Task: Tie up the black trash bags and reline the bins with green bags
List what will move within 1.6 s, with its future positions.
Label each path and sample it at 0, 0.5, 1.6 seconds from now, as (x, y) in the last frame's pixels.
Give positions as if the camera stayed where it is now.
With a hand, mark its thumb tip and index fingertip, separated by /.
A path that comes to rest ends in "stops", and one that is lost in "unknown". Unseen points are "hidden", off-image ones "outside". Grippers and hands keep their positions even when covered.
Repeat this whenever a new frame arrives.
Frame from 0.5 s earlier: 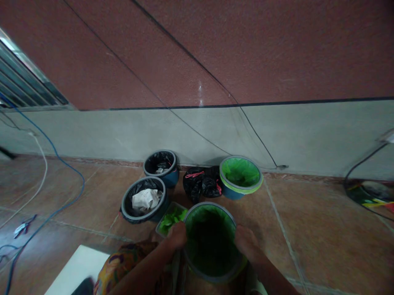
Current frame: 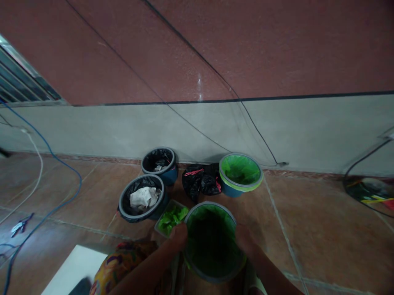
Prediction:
left hand: (186, 238)/(188, 239) (185, 237)/(187, 234) (197, 230)/(195, 210)

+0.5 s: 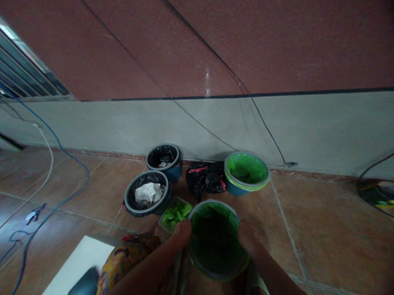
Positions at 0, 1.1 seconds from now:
left hand: (188, 234)/(190, 230) (201, 227)/(198, 207)

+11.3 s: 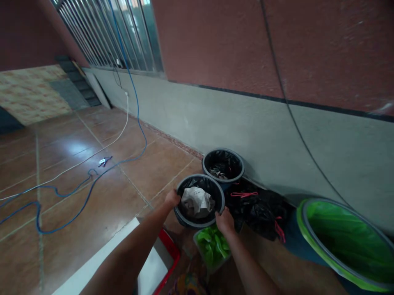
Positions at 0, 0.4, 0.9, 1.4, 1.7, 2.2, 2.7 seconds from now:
black-lined bin with white paper trash: (199, 202) (191, 200) (215, 209) outside outside outside outside
left hand: (178, 197)/(179, 196) (169, 193)/(171, 193) (181, 192)/(183, 193) outside outside/(240, 292) outside/(242, 272) outside/(248, 273)
right hand: (218, 211)/(219, 208) (212, 211)/(214, 208) (251, 235)/(249, 229) outside outside outside outside

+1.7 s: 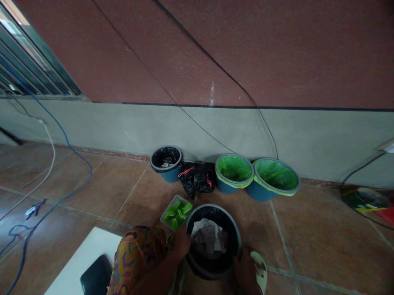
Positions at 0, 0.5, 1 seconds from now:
left hand: (186, 236)/(190, 229) (189, 234)/(187, 216) (190, 228)/(189, 214)
right hand: (237, 254)/(236, 248) (239, 249)/(240, 239) (241, 246)/(241, 243)

